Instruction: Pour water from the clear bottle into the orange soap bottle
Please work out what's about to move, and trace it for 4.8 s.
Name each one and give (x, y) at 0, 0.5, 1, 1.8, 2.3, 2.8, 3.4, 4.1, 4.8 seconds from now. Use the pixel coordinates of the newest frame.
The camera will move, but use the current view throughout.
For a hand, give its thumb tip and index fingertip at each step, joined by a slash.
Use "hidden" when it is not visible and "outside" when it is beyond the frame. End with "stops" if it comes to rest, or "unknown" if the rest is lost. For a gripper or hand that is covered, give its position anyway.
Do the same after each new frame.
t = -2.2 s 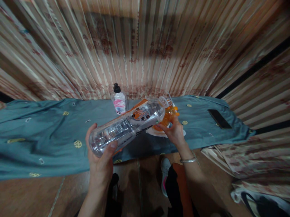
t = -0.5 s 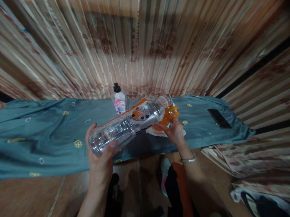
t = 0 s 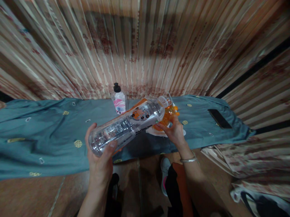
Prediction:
large clear plastic water bottle: (127, 126) (127, 126) (127, 125) (127, 125) (128, 125) (129, 125) (130, 124) (132, 123) (134, 121)
left hand: (115, 139)/(95, 125) (116, 139)/(95, 125) (115, 139)/(95, 125) (116, 138)/(96, 125) (118, 137)/(98, 124) (119, 136)/(100, 125) (118, 137)/(100, 126) (118, 136)/(101, 126) (120, 132)/(105, 124)

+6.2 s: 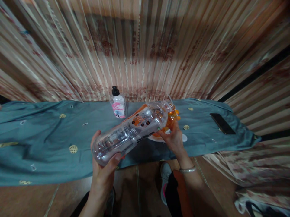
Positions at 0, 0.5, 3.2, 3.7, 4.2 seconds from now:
left hand: (122, 149)/(99, 131) (126, 153)/(98, 133) unknown

